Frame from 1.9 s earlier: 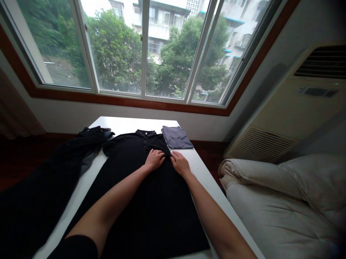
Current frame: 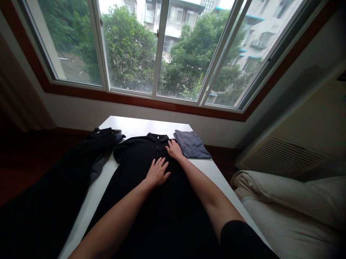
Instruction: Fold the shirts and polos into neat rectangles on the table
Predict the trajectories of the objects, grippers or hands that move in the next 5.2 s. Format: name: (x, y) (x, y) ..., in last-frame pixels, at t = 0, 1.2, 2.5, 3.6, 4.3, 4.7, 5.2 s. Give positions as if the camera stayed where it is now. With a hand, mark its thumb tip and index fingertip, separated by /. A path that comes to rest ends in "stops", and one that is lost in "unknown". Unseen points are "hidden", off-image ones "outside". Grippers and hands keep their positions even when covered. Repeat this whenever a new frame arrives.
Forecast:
black polo shirt: (152, 191) (148, 199) (149, 191) (148, 185) stops
left hand: (170, 173)/(169, 163) (122, 150)/(120, 148) (123, 140)/(126, 133) (123, 143)/(130, 135) (134, 150)/(142, 147) (134, 156)/(137, 156) (117, 160)/(123, 155)
right hand: (166, 147)/(169, 142) (167, 154)/(168, 147) (129, 158)/(128, 153) (131, 148)/(131, 142) (130, 169)/(125, 169) (154, 148)/(150, 148) (139, 143)/(137, 140)

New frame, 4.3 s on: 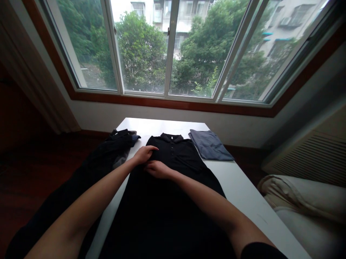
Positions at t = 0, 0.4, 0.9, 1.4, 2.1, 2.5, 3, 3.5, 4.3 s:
black polo shirt: (169, 191) (169, 191) (167, 189) (166, 188) (167, 186) (167, 182) (166, 183) (166, 183) (166, 187)
left hand: (151, 152)/(159, 150) (151, 158)/(154, 158) (135, 162)/(140, 157) (132, 158)/(135, 158) (142, 166)/(147, 159) (143, 165)/(146, 159) (144, 159)/(144, 159) (135, 160)/(137, 158) (136, 157)/(140, 157)
right hand: (149, 171)/(144, 171) (170, 150)/(167, 150) (155, 145)/(153, 142) (154, 141)/(149, 138) (144, 149)/(144, 145) (145, 144)/(147, 138) (151, 145)/(149, 141) (142, 154)/(141, 148) (166, 147)/(167, 140)

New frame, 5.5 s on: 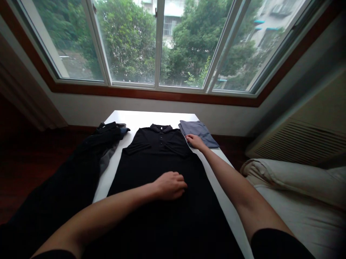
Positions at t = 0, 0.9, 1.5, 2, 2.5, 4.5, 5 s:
black polo shirt: (161, 178) (162, 176) (153, 179) (148, 177) (149, 177) (152, 178) (153, 178)
left hand: (184, 192)/(186, 189) (229, 247)/(235, 243) (193, 257)/(194, 253) (172, 258)/(175, 255) (171, 253)/(174, 251) unknown
right hand: (187, 138)/(185, 138) (180, 137)/(179, 133) (170, 129)/(168, 128) (159, 132)/(159, 130) (159, 135)/(159, 130) (169, 128)/(169, 127) (163, 130)/(166, 131)

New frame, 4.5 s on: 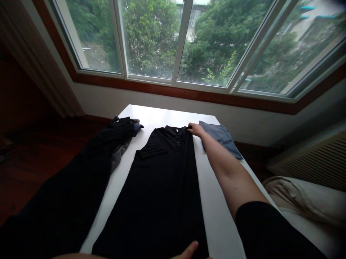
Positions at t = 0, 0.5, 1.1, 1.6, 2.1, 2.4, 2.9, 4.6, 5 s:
black polo shirt: (163, 183) (164, 184) (164, 186) (166, 189) (166, 193) (170, 191) (178, 189) (188, 188) (191, 188)
right hand: (188, 131)/(188, 129) (182, 132)/(184, 134) (180, 134)/(180, 134) (178, 135)/(182, 131) (179, 156)/(180, 149) (177, 163)/(180, 151) (184, 155)/(185, 146) outside outside

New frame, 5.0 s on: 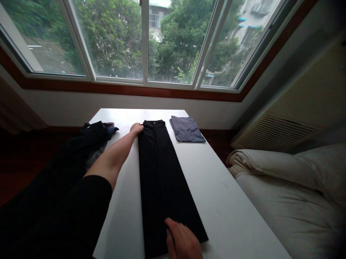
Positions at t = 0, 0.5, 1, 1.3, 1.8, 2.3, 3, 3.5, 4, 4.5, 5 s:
left hand: (144, 128)/(143, 128) (146, 127)/(145, 126) (156, 138)/(155, 137) (160, 141)/(157, 138) (160, 140)/(161, 136) (159, 138)/(161, 139) (160, 141)/(160, 140) (145, 136)/(147, 136) (149, 137)/(149, 140) (148, 139)/(150, 139) (151, 135)/(152, 133)
right hand: (171, 230)/(164, 224) (164, 238)/(159, 235) (172, 242)/(167, 226) (201, 231)/(195, 226) (201, 233)/(200, 222) (212, 230)/(208, 225) (215, 237)/(209, 232) (172, 224)/(169, 211) (181, 230)/(173, 221) (180, 231)/(175, 218) (167, 240)/(160, 213)

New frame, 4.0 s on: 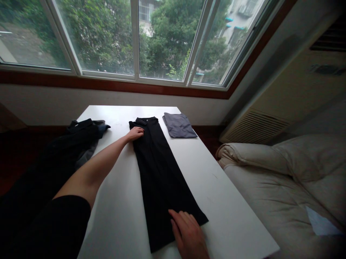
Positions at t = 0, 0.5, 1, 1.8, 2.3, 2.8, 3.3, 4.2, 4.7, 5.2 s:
black polo shirt: (159, 167) (158, 166) (159, 167) (160, 166) (161, 169) (161, 174) (162, 180) (163, 220) outside (162, 234)
left hand: (142, 134)/(143, 136) (142, 135)/(143, 135) (144, 132)/(145, 130) (139, 126)/(138, 123) (141, 166)/(149, 157) (152, 249)/(164, 225) outside/(173, 223) outside unknown
right hand: (176, 218)/(169, 211) (175, 219)/(170, 209) (163, 229)/(156, 205) (174, 239)/(167, 220) (215, 213)/(201, 204) (209, 215)/(191, 206) (210, 219)/(195, 217) outside outside (198, 180)/(192, 173)

